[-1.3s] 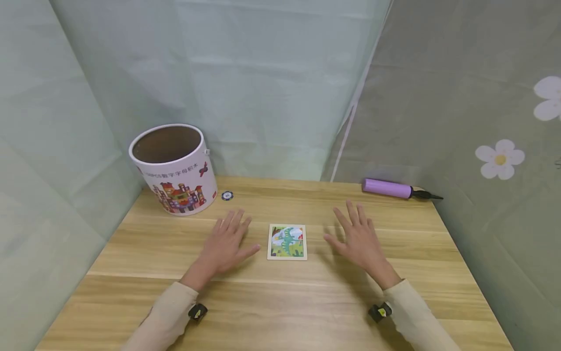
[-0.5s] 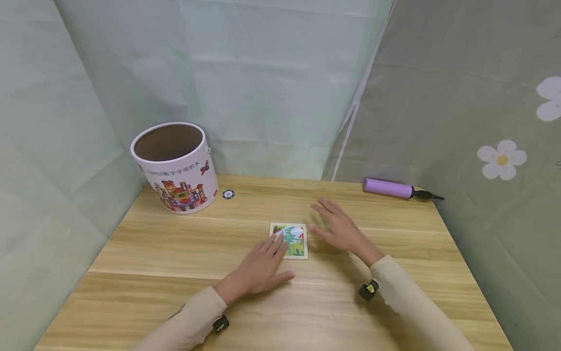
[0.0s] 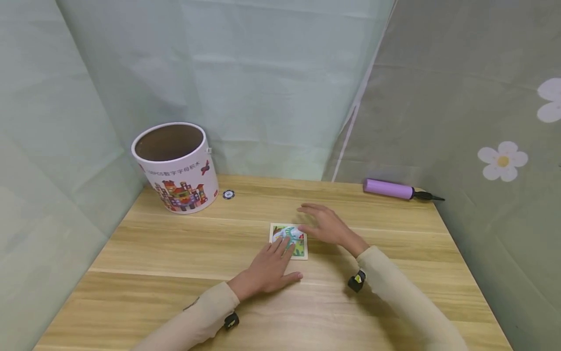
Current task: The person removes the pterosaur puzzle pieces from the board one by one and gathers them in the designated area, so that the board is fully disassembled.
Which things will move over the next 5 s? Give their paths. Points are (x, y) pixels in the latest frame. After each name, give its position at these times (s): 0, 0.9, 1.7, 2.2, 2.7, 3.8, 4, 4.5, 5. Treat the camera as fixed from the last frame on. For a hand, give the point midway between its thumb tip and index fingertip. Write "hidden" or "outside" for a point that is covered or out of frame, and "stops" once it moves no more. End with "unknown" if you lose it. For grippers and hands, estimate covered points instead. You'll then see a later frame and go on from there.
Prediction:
dark brown and white corner puzzle piece: (278, 230) (278, 230) (277, 229) (277, 230) (277, 229) (278, 230) (279, 227) (309, 220) (320, 224)
right hand: (289, 218) (268, 228) (264, 231) (265, 232) (266, 232) (267, 225) (270, 220) (300, 213) (312, 218)

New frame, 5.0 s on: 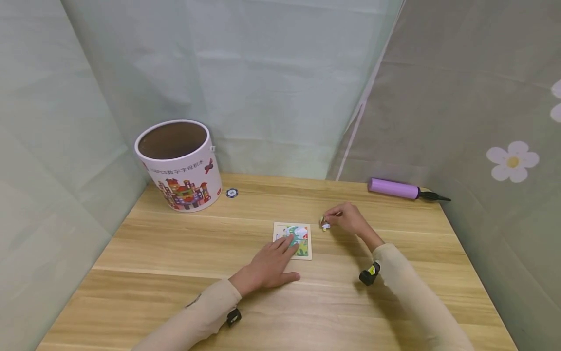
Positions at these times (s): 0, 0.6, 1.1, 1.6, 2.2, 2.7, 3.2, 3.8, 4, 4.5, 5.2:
right hand: (316, 218) (315, 221) (308, 215) (288, 217) (277, 225) (276, 231) (276, 231) (276, 228) (278, 226) (281, 227) (292, 218)

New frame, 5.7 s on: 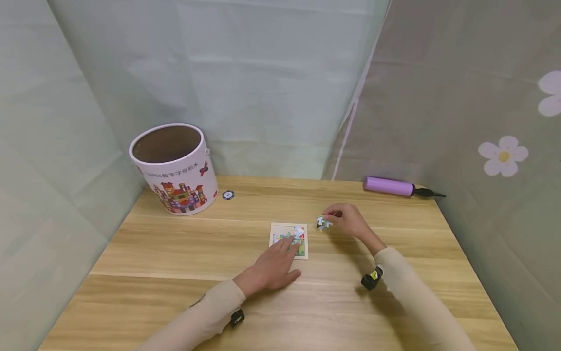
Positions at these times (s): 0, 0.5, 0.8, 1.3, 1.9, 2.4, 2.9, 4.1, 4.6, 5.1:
teal and white edge puzzle piece: (324, 222) (336, 224) (335, 226) (336, 227) hidden hidden (337, 226) stops
white corner puzzle piece with red spot: (300, 231) (300, 231) (300, 231) (300, 231) (300, 231) (300, 231) (298, 233) (305, 227) (333, 223) (350, 225)
right hand: (314, 217) (326, 218) (325, 222) (325, 222) (308, 219) (288, 226) (284, 234) (296, 220) (322, 218) (340, 218)

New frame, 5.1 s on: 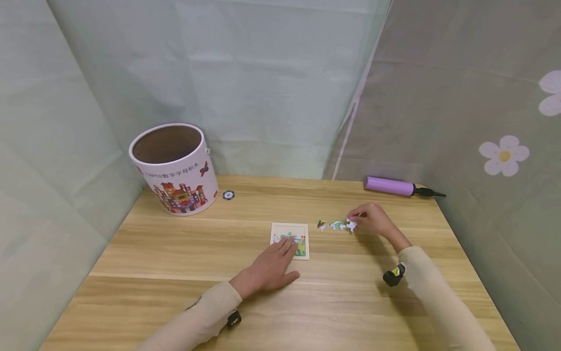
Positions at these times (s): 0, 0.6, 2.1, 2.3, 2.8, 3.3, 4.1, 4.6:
right hand: (341, 218) (342, 222) (292, 223) (283, 224) (271, 230) (267, 236) stops

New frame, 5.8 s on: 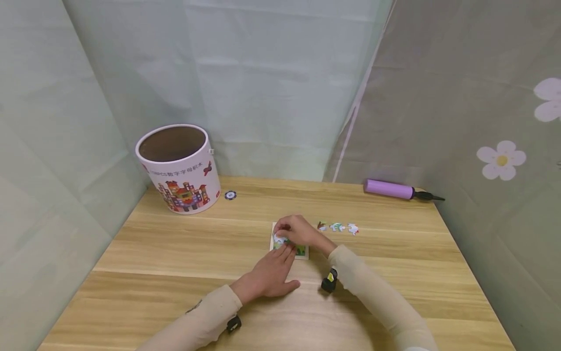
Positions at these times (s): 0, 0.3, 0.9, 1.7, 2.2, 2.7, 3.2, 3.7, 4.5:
pale blue and white edge puzzle piece: (280, 239) (280, 238) (293, 230) (322, 239) stops
right hand: (266, 234) (266, 234) (281, 224) (309, 234) (311, 233) (297, 230) (282, 232) stops

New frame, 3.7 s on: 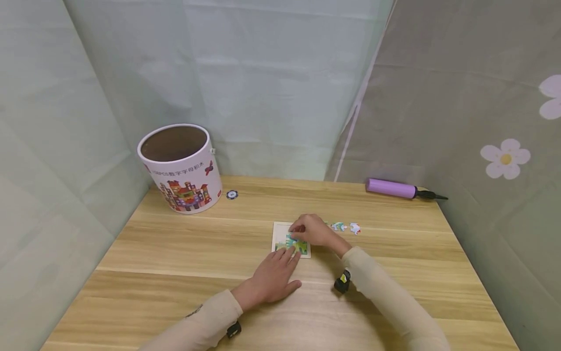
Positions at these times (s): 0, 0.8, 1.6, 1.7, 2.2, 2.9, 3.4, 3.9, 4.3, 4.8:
teal-green center puzzle piece: (292, 240) (291, 239) (291, 239) (291, 239) (291, 239) (291, 239) (291, 239) (293, 235) (317, 232) (338, 238)
right hand: (281, 235) (281, 235) (281, 236) (281, 236) (281, 235) (281, 234) (280, 234) (283, 227) (307, 223) (329, 228)

